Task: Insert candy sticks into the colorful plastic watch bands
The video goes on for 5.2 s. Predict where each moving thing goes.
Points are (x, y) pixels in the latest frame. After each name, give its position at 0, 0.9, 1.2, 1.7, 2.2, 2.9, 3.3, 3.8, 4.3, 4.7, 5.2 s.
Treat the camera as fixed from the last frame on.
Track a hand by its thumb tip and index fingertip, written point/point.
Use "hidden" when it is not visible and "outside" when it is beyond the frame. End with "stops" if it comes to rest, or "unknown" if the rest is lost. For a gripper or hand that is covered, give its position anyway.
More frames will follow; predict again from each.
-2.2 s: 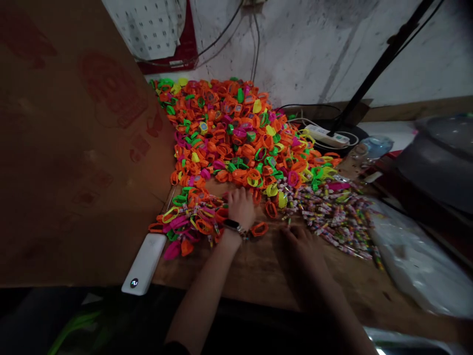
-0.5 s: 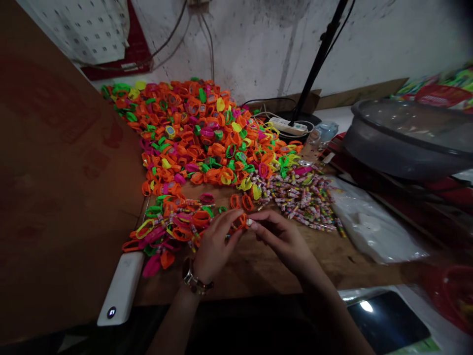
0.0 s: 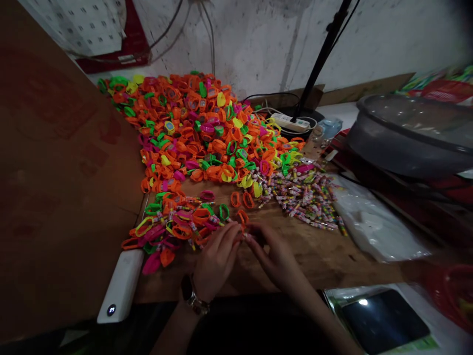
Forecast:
orange plastic watch band: (242, 219) (242, 219) (246, 216) (244, 215) (239, 215) (244, 223) (235, 229) hidden hidden hidden hidden
orange plastic watch band: (236, 200) (236, 200) (236, 200) (236, 200) (236, 200) (236, 200) (236, 200) (239, 197) (247, 207) (242, 216) (237, 216)
wrapped candy stick: hidden (264, 203) (263, 200) (267, 207) (258, 219) (249, 225) (240, 230) hidden hidden hidden hidden
wrapped candy stick: hidden hidden hidden hidden hidden hidden hidden (267, 191) (260, 206) (258, 213) (247, 220)
left hand: (239, 243)/(245, 225) (237, 231)/(234, 217) (250, 221)/(249, 208) (251, 220)/(247, 207) (242, 220)/(243, 208) (238, 227)/(246, 216) (226, 233)/(236, 224) (241, 200)/(238, 194) (248, 215)/(250, 201) (244, 219)/(245, 211) (235, 219)/(238, 217)
right hand: (248, 239)/(243, 233) (265, 211)/(262, 210) (263, 205)/(266, 203) (271, 210)/(268, 207) (254, 221)/(253, 214) (247, 226)/(241, 223) (243, 229)/(237, 226) (264, 202)/(257, 199) (262, 211)/(260, 208) (261, 218)/(254, 209) (247, 220)/(244, 223)

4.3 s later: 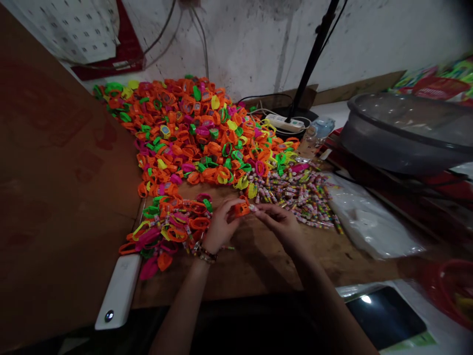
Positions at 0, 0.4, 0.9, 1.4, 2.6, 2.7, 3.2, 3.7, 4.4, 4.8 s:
orange plastic watch band: (241, 209) (236, 218) (231, 219) (234, 227) (237, 232) (237, 234) hidden hidden hidden hidden
orange plastic watch band: (244, 202) (244, 202) (244, 202) (244, 202) (244, 202) (244, 202) (244, 202) (247, 200) (239, 220) (240, 220)
wrapped candy stick: (254, 208) (252, 215) (241, 222) (241, 229) hidden hidden (228, 234) hidden hidden hidden
wrapped candy stick: hidden hidden hidden hidden hidden hidden hidden (258, 195) (248, 225) (245, 224)
left hand: (243, 217)/(244, 203) (239, 221)/(240, 213) (231, 221)/(233, 219) (227, 226)/(234, 224) (231, 242)/(236, 234) (231, 244)/(236, 235) (219, 235)/(222, 231) (247, 210)/(250, 195) (236, 206)/(244, 214) (240, 218)/(238, 217)
right hand: (256, 212)/(254, 210) (254, 220)/(248, 211) (240, 223)/(239, 226) (241, 228)/(242, 229) (241, 238)/(234, 237) (241, 239)/(234, 238) (244, 225)/(237, 224) (256, 202)/(252, 200) (251, 224)/(246, 221) (244, 227)/(240, 223)

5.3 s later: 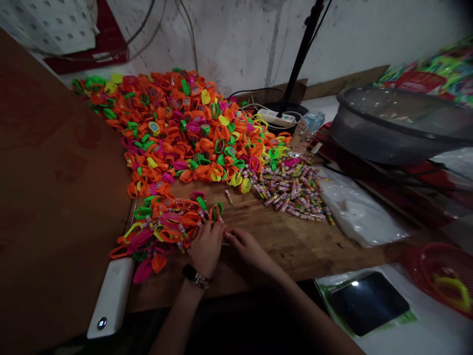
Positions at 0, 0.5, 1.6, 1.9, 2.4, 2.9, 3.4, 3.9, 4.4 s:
orange plastic watch band: hidden (214, 171) (248, 197) (242, 204) (243, 209) (237, 227) hidden hidden hidden
yellow plastic watch band: (245, 185) (245, 185) (256, 189) (261, 209) stops
wrapped candy stick: (228, 197) (231, 197) (263, 206) (260, 205) (251, 212) (240, 229) hidden hidden hidden
left hand: (222, 227)/(221, 226) (218, 171)/(210, 174) (248, 203)/(245, 195) (248, 208)/(240, 200) (238, 218)/(245, 204) (226, 238)/(239, 221) (178, 213)/(182, 197) (225, 189)/(217, 180) (234, 197)/(229, 182)
right hand: (229, 231)/(222, 232) (234, 204)/(228, 201) (253, 207)/(255, 209) (257, 208)/(252, 206) (250, 213)/(245, 206) (239, 228)/(234, 227) (265, 209)/(255, 201) (261, 199)/(253, 191) (245, 175)/(246, 169)

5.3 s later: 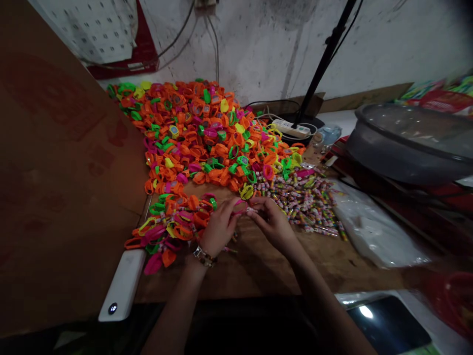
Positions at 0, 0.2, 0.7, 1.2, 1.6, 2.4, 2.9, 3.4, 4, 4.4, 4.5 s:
pink plastic watch band: (240, 208) (242, 209) (239, 225) (174, 211) hidden hidden hidden hidden hidden hidden hidden
orange plastic watch band: hidden hidden hidden hidden hidden (245, 192) (249, 206) (252, 217) (242, 233) hidden hidden
wrapped candy stick: (251, 211) (255, 211) (246, 227) (195, 206) hidden hidden hidden hidden hidden hidden hidden
wrapped candy stick: hidden hidden hidden hidden hidden (283, 207) (263, 209) (259, 219) (247, 235) hidden hidden
wrapped candy stick: hidden hidden hidden hidden hidden hidden hidden hidden (301, 234) (293, 225) (292, 224)
left hand: (240, 213)/(243, 200) (240, 215)/(243, 200) (234, 230)/(241, 218) (184, 216)/(182, 203) (220, 194)/(223, 189) (255, 200)/(233, 174) (249, 216)/(255, 198) (249, 223)/(257, 211) (231, 235)/(243, 225) (208, 205)/(215, 190) (239, 203)/(246, 195)
right hand: (248, 213)/(251, 204) (250, 213)/(254, 208) (243, 229)/(239, 227) (243, 232)/(240, 219) (285, 214)/(276, 208) (284, 217)/(280, 218) (265, 210)/(260, 210) (258, 219)/(257, 217) (247, 234)/(239, 233) (300, 232)/(290, 231) (295, 231)/(287, 231)

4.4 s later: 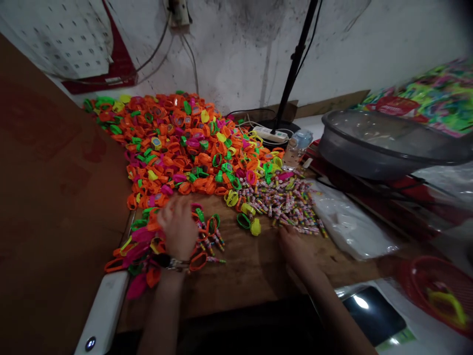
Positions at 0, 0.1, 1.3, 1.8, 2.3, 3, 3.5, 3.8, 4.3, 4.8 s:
yellow plastic watch band: (248, 210) (248, 210) (236, 225) (240, 228) (231, 239) (196, 239) stops
yellow plastic watch band: (231, 198) (231, 198) (231, 198) (231, 198) (231, 198) (233, 196) (237, 212) (237, 214) (204, 217) (174, 219)
wrapped candy stick: (278, 230) (277, 229) (250, 224) (251, 226) (235, 241) hidden hidden hidden hidden hidden
wrapped candy stick: hidden hidden hidden hidden hidden (253, 203) (248, 210) (245, 215) (215, 216) (187, 218)
left hand: (193, 218)/(199, 202) (225, 213)/(231, 204) (241, 230)/(243, 215) (235, 234)/(240, 221) (223, 244)/(227, 234) (235, 196)/(233, 196) (243, 215)/(238, 204) (240, 218)/(238, 208) (234, 233)/(236, 226) (173, 227)/(180, 215)
right hand: (285, 236)/(277, 236) (281, 235)/(274, 236) (251, 226)/(247, 225) (243, 233)/(238, 232) (237, 240)/(232, 239) (253, 207)/(253, 207) (247, 210)/(245, 208) (242, 215)/(243, 214) (232, 230)/(234, 238) (240, 229)/(234, 220)

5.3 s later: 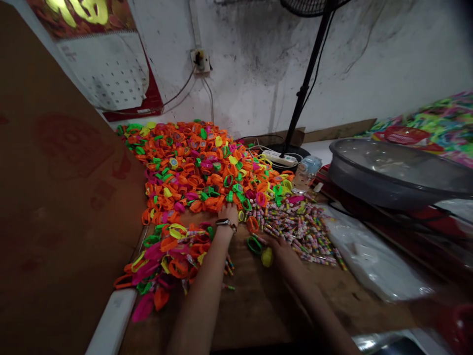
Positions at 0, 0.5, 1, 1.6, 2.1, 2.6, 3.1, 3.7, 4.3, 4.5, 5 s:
orange plastic watch band: hidden (246, 222) (242, 235) (240, 241) (240, 263) hidden hidden hidden hidden hidden hidden
orange plastic watch band: hidden hidden hidden hidden hidden hidden (215, 206) (234, 239) (234, 254) (237, 255) (240, 262)
wrapped candy stick: hidden (283, 239) (266, 241) (251, 241) (245, 264) hidden hidden hidden hidden hidden hidden
wrapped candy stick: hidden hidden hidden hidden hidden hidden hidden (275, 233) (243, 253) (243, 256) (244, 263)
left hand: (237, 210)/(235, 207) (247, 224)/(247, 213) (247, 239)/(248, 222) (244, 243)/(246, 232) (235, 268)/(244, 258) (192, 247)/(199, 234) (230, 208)/(224, 206) (246, 246)/(233, 236) (235, 260)/(236, 241) (238, 259)/(239, 246) (234, 265)/(240, 253)
right hand: (278, 252)/(268, 240) (283, 248)/(275, 241) (269, 237)/(263, 227) (251, 242)/(248, 237) (243, 262)/(239, 269) (270, 243)/(266, 236) (281, 248)/(283, 250) (271, 241)/(268, 241) (241, 255)/(237, 245) (241, 256)/(237, 250) (242, 261)/(235, 263)

